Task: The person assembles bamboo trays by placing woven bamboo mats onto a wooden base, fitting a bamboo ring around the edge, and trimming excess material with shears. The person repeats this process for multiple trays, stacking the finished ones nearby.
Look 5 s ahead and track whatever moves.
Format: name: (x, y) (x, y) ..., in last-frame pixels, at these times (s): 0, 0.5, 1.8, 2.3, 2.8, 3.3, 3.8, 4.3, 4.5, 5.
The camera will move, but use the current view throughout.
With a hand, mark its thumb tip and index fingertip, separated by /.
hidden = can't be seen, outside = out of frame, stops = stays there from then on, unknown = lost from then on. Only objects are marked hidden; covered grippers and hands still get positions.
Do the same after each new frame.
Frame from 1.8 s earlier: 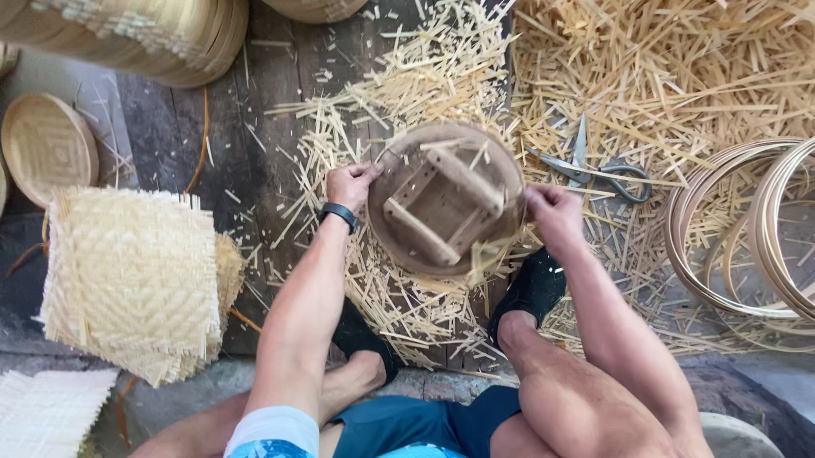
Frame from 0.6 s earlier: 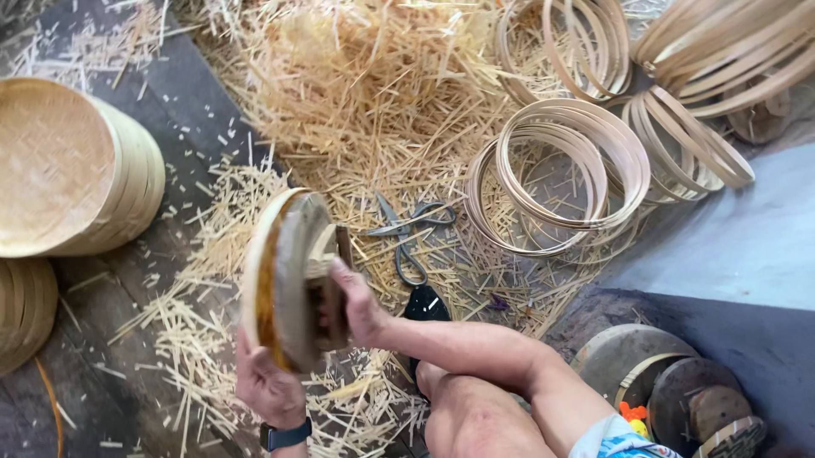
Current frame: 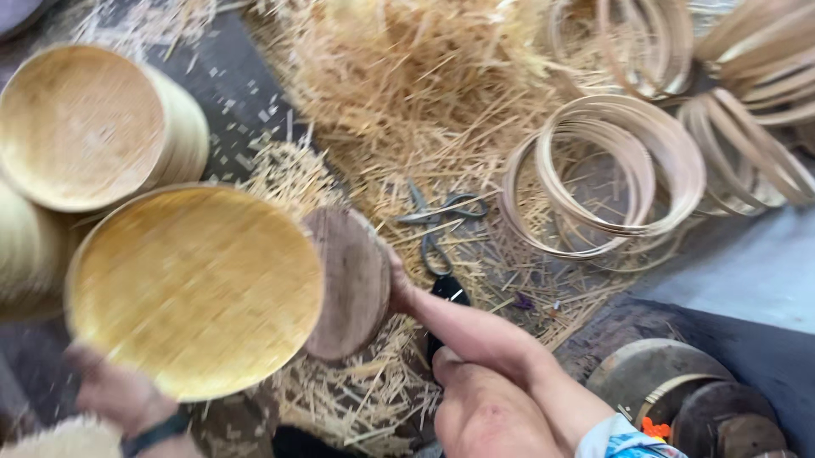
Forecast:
round wooden mold: (344, 282) (329, 290) (329, 290) (329, 290) (329, 290) (329, 290) (329, 290) (329, 290) (329, 290) hidden
round woven bamboo tray: (195, 293) (318, 289) (25, 142) (15, 151) (85, 174) stops
woven bamboo mat: outside outside outside outside outside (225, 357) (291, 315) (277, 317) (306, 321) (294, 303)
left hand: (70, 351)/(102, 332) (236, 275)/(226, 280) (115, 195)/(123, 178) (131, 227)/(87, 205) outside (292, 399)/(282, 378) (253, 358)/(243, 356) (246, 360)/(238, 372) (326, 375)/(327, 377) (255, 345)/(245, 340)
right hand: (387, 240)/(353, 252) (430, 263)/(408, 278) (419, 270)/(409, 284) (405, 282)/(402, 304) (365, 364)/(372, 376) (385, 278)/(371, 292) (370, 286)/(371, 274) (312, 358)/(289, 324) (320, 357)/(301, 324) (323, 348)/(301, 314)

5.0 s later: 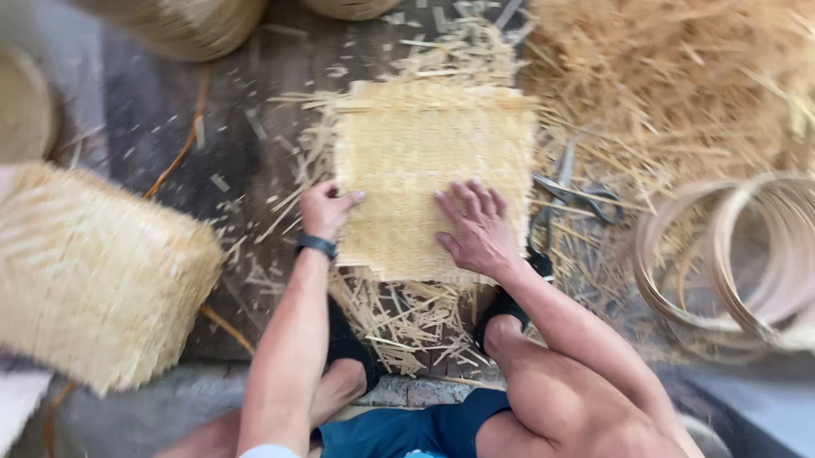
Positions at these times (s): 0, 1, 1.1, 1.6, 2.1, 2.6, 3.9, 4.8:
thin bamboo ring: hidden hidden hidden hidden (683, 76) (497, 145) (428, 195) (424, 193)
bundle of bamboo rings: (770, 258) (767, 237) (773, 234) (781, 228) (723, 253) stops
left hand: (358, 196)/(349, 185) (334, 179)/(276, 156) (327, 177)/(268, 158) (339, 164)/(279, 136) (434, 168)/(476, 160) (322, 176)/(355, 196) (341, 208)/(331, 191) (348, 213)/(339, 202)
right hand: (437, 238)/(438, 195) (744, 302)/(753, 293) (750, 299)/(755, 292) (809, 294)/outside (736, 301)/(705, 282) (637, 225)/(621, 182) (514, 203)/(520, 180) (502, 200)/(509, 191)

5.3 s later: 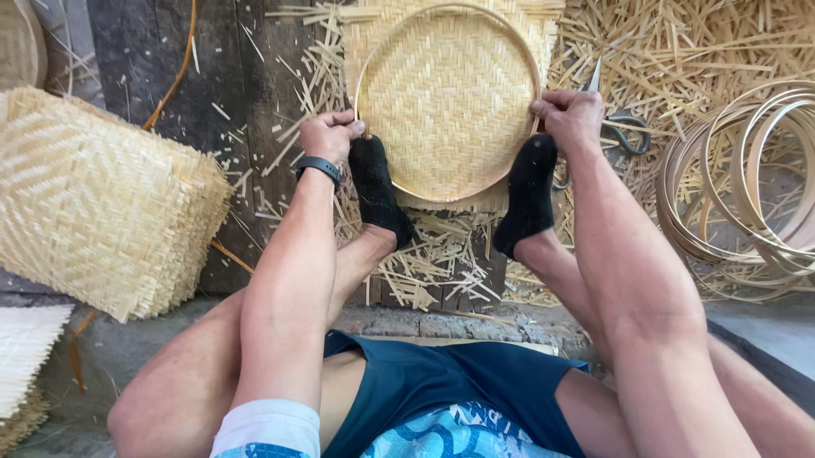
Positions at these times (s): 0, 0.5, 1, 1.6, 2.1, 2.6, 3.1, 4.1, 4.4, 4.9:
woven bamboo mat: (448, 102) (458, 104) (461, 86) (452, 106) (445, 111) (441, 117) (421, 101) (437, 122) (453, 114) (455, 130)
thin bamboo ring: (447, 103) (456, 118) (458, 108) (449, 114) (443, 119) (441, 122) (421, 105) (437, 125) (452, 120) (453, 130)
left hand: (361, 126)/(354, 117) (443, 28)/outside (453, 2)/outside (443, 3)/(434, 20) outside/(434, 18) (359, 57)/(369, 105) (328, 71)/(311, 81) (340, 89)/(361, 97) (328, 88)/(351, 85) (443, 84)/(377, 104)
right hand: (533, 108)/(541, 99) (430, 208)/(415, 149) (466, 18)/(470, 1) (527, 25)/(520, 58) outside (379, 18)/(428, 36) (640, 42)/(647, 40) (534, 51)/(510, 73) (584, 87)/(533, 97) (562, 154)/(608, 130)

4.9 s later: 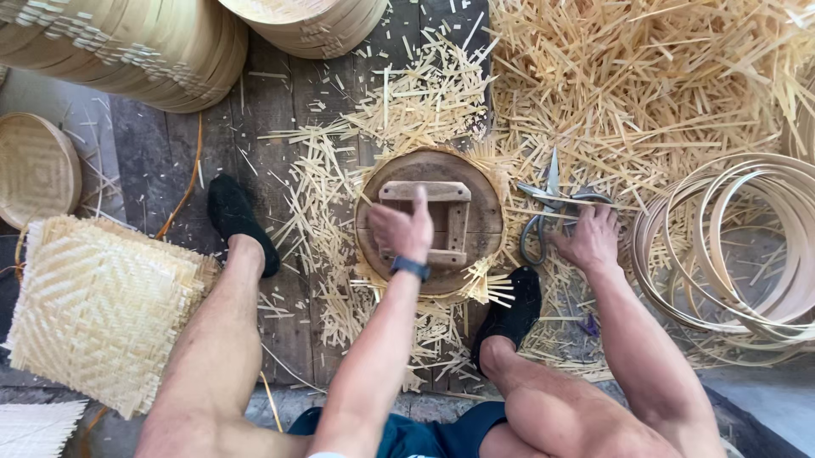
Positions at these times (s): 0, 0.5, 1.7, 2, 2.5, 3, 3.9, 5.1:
round wooden mold: (429, 223) (424, 224) (426, 222) (426, 223) (426, 223) (424, 227) (415, 224) (413, 229)
woven bamboo mat: (430, 223) (424, 223) (426, 222) (426, 223) (426, 224) (421, 228) (414, 224) (409, 229)
thin bamboo ring: (429, 223) (424, 224) (426, 222) (426, 223) (426, 223) (424, 227) (415, 224) (413, 229)
metal shears: (555, 207) (554, 208) (516, 203) (519, 205) (510, 192) (500, 182) (496, 182) (524, 193)
left hand: (415, 185)/(359, 203) (476, 204)/(406, 183) (476, 233)/(433, 184) (476, 239)/(437, 187) (473, 249)/(447, 191) (455, 267)/(457, 203) (471, 250)/(433, 204) (453, 210)/(384, 201)
right hand: (540, 236)/(584, 211) (552, 244)/(584, 212) (525, 226)/(545, 205) (521, 219)/(545, 206) (517, 209)/(543, 187) (515, 199)/(532, 181) (516, 201)/(527, 181) (523, 211)/(550, 193)

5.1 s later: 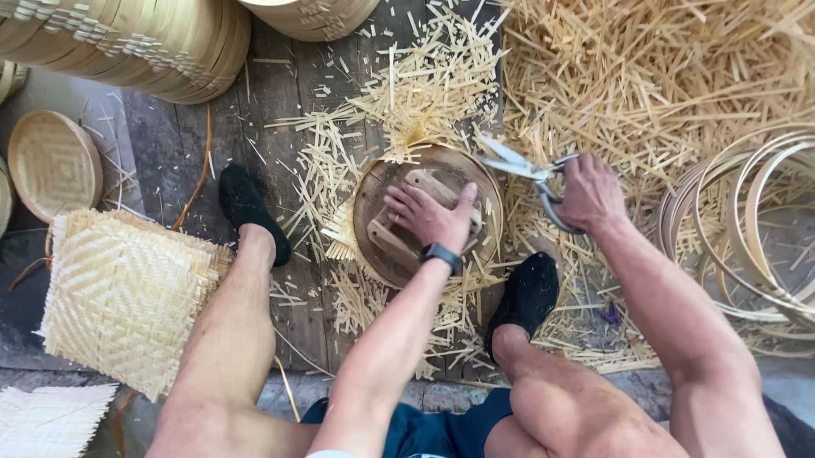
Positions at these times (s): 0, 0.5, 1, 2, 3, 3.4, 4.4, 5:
round wooden mold: (427, 216) (435, 214) (441, 216) (441, 220) (435, 221) (436, 220) (456, 219) (456, 220)
woven bamboo mat: (423, 216) (432, 214) (439, 214) (440, 219) (434, 221) (435, 220) (453, 221) (452, 222)
thin bamboo ring: (427, 216) (434, 214) (439, 216) (440, 220) (434, 221) (435, 220) (453, 221) (452, 222)
metal shears: (540, 176) (525, 174) (511, 165) (518, 174) (536, 170) (526, 161) (610, 178) (612, 180)
left hand: (466, 196)/(397, 189) (479, 232)/(440, 176) (470, 255)/(463, 187) (486, 226)/(441, 192) (451, 271)/(455, 215) (445, 277)/(457, 223) (471, 146)/(464, 147) (492, 161)/(474, 154)
right hand: (541, 195)/(571, 175) (528, 188)/(554, 167) (524, 190)/(554, 170) (533, 176)/(553, 164) (546, 193)/(572, 183) (540, 181)/(563, 181) (591, 215)/(635, 195) (518, 206)/(524, 211)

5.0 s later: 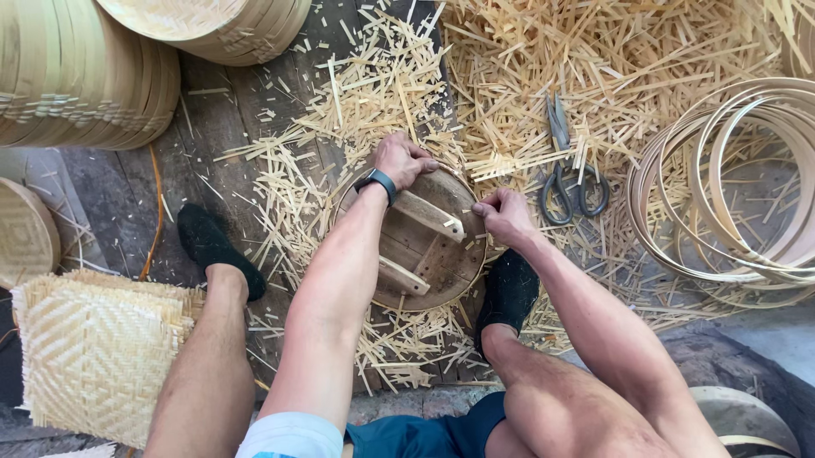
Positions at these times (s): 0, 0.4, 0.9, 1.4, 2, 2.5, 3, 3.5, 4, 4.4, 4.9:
round wooden mold: (413, 234) (416, 238) (414, 234) (411, 206) (409, 210) (434, 209) (422, 212) (407, 215) stops
woven bamboo mat: (413, 234) (415, 240) (412, 237) (409, 209) (405, 215) (371, 206) (311, 197) (386, 214) (401, 125) outside outside
thin bamboo ring: (413, 234) (415, 240) (412, 237) (409, 209) (405, 215) (371, 206) (311, 197) (386, 214) (401, 125) outside outside
left hand: (441, 165)/(422, 161) (352, 201)/(346, 199) (346, 265)/(346, 267) (399, 282)/(390, 278) (390, 273)/(384, 267) (362, 281)/(329, 234) (193, 207)/(230, 208) (319, 182)/(284, 171) (380, 224)/(388, 211) (208, 8)/outside (233, 19)/outside
right hand: (476, 207)/(483, 210) (480, 241)/(486, 238) (480, 242)/(483, 239) (483, 227)/(483, 227) (431, 226)/(445, 197) (489, 197)/(460, 171) (465, 184)/(437, 189) (506, 235)/(487, 229) (488, 247)/(487, 247) (484, 245)/(486, 245) (481, 243)/(482, 238)

